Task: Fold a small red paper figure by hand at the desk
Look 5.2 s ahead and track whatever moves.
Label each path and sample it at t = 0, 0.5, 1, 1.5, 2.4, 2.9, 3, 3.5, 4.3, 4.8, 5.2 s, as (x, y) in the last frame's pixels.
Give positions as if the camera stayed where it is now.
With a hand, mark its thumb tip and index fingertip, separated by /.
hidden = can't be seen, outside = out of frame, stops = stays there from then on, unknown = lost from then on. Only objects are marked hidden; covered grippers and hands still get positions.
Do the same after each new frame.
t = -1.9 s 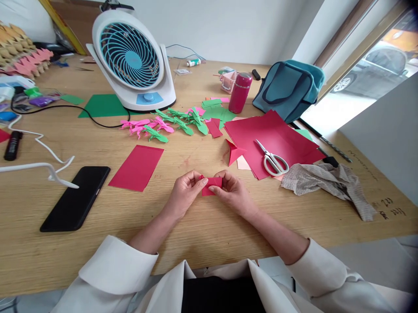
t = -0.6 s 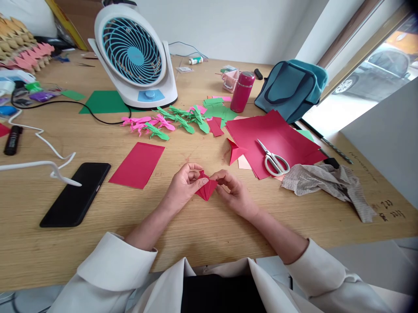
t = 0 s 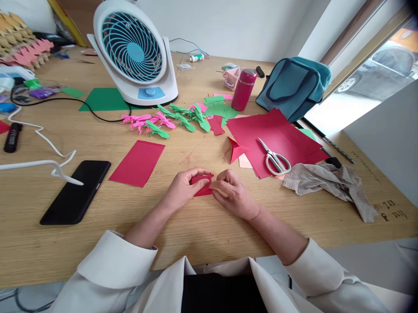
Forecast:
left hand: (210, 180)/(211, 174) (204, 184)/(212, 182) (202, 196)/(204, 197) (201, 192)/(202, 195) (185, 206)/(203, 198) (188, 205)/(200, 195) (189, 205)/(200, 196) (190, 206)/(201, 195) (192, 204)/(200, 191) (194, 205)/(201, 191) (195, 205)/(203, 191)
right hand: (215, 189)/(209, 189) (211, 193)/(209, 196) (210, 193)/(210, 196) (210, 190)/(209, 192) (212, 191)/(211, 196) (213, 194)/(211, 198) (212, 197)/(210, 198) (209, 202)/(205, 196) (200, 206)/(204, 196) (201, 205)/(203, 194) (203, 202)/(204, 193)

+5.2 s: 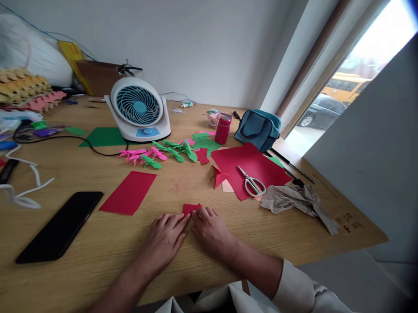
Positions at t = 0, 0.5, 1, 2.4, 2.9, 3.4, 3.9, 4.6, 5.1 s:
left hand: (183, 231)/(191, 217) (183, 227)/(189, 217) (180, 230)/(190, 218) (183, 221)/(191, 217) (188, 214)/(190, 215) (186, 216)/(191, 216) (187, 212)/(190, 212) (182, 215)/(192, 214) (178, 221)/(193, 214)
right hand: (191, 228)/(192, 219) (199, 224)/(194, 215) (201, 227)/(192, 218) (200, 218)/(189, 212) (194, 220)/(191, 216) (194, 216)/(192, 219) (196, 215)/(191, 213) (199, 214)/(193, 217) (203, 213)/(195, 211)

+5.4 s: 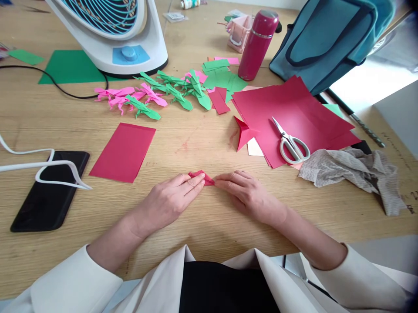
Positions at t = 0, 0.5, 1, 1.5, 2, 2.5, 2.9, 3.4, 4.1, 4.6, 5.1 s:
left hand: (189, 191)/(207, 182) (188, 191)/(210, 182) (198, 200)/(209, 183) (202, 212)/(209, 181) (201, 211)/(208, 180) (200, 207)/(207, 180) (199, 205)/(207, 180) (199, 205)/(207, 180) (200, 207)/(209, 181) (200, 208)/(207, 181) (194, 188)/(194, 167)
right hand: (228, 191)/(212, 186) (225, 194)/(208, 183) (223, 196)/(210, 187) (220, 196)/(208, 188) (218, 195)/(208, 187) (215, 197)/(208, 187) (214, 197)/(209, 189) (215, 197)/(206, 189) (216, 197)/(209, 189) (219, 196)/(210, 189) (214, 201)/(209, 183)

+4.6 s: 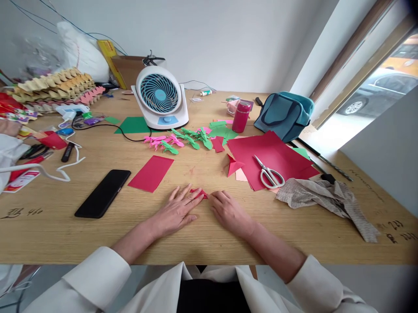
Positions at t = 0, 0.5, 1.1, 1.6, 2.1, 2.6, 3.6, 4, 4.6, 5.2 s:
small folded red paper figure: (201, 194) (199, 194) (201, 192) (211, 187) (200, 177) (202, 179) (202, 182) (202, 183) (204, 180) (201, 177)
left hand: (197, 216)/(204, 196) (194, 200)/(196, 185) (204, 196)/(200, 192) (216, 194)/(215, 186) (205, 177)/(203, 180) (206, 177)/(201, 183) (201, 172)/(198, 179) stops
right hand: (211, 207)/(205, 202) (208, 212)/(205, 198) (212, 209)/(207, 200) (212, 198)/(214, 204) (198, 185)/(204, 192) stops

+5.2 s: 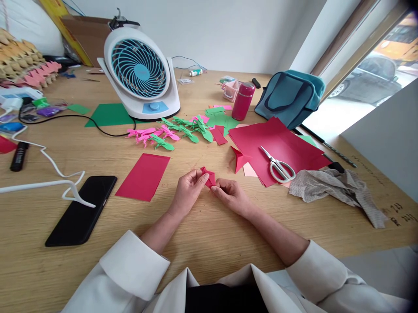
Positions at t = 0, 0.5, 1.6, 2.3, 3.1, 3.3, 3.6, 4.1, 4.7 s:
small folded red paper figure: (209, 178) (213, 182) (212, 173) (213, 180) (211, 182) (211, 181) (211, 186) stops
left hand: (210, 175)/(206, 182) (215, 181)/(208, 190) (213, 177)/(209, 182) (210, 180)/(208, 186) (210, 183)/(210, 164) (210, 186)/(214, 165) (210, 184)/(211, 174) (214, 180)/(210, 177) (216, 182)/(214, 183)
right hand: (209, 188)/(215, 197) (209, 191)/(218, 197) (212, 184)/(218, 195) (216, 182)/(218, 181) (218, 179)/(219, 180) (217, 180)/(218, 180) (217, 180)/(215, 181) (216, 184)/(215, 186) (219, 184)/(216, 184)

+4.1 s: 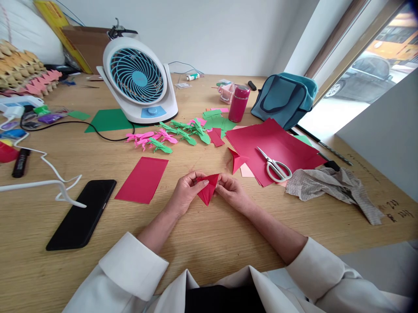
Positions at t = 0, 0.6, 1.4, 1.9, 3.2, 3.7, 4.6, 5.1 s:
left hand: (210, 181)/(207, 179) (213, 183)/(211, 184) (216, 185)/(212, 188) (214, 184)/(212, 184) (212, 186)/(209, 179) (213, 188)/(211, 177) (222, 197)/(217, 186) (212, 191)/(218, 184)
right hand: (213, 185)/(212, 187) (215, 185)/(213, 185) (214, 187)/(215, 184) (215, 188)/(213, 183) (220, 185)/(210, 180) (218, 187)/(212, 188) (221, 190)/(220, 191) (223, 183)/(221, 183)

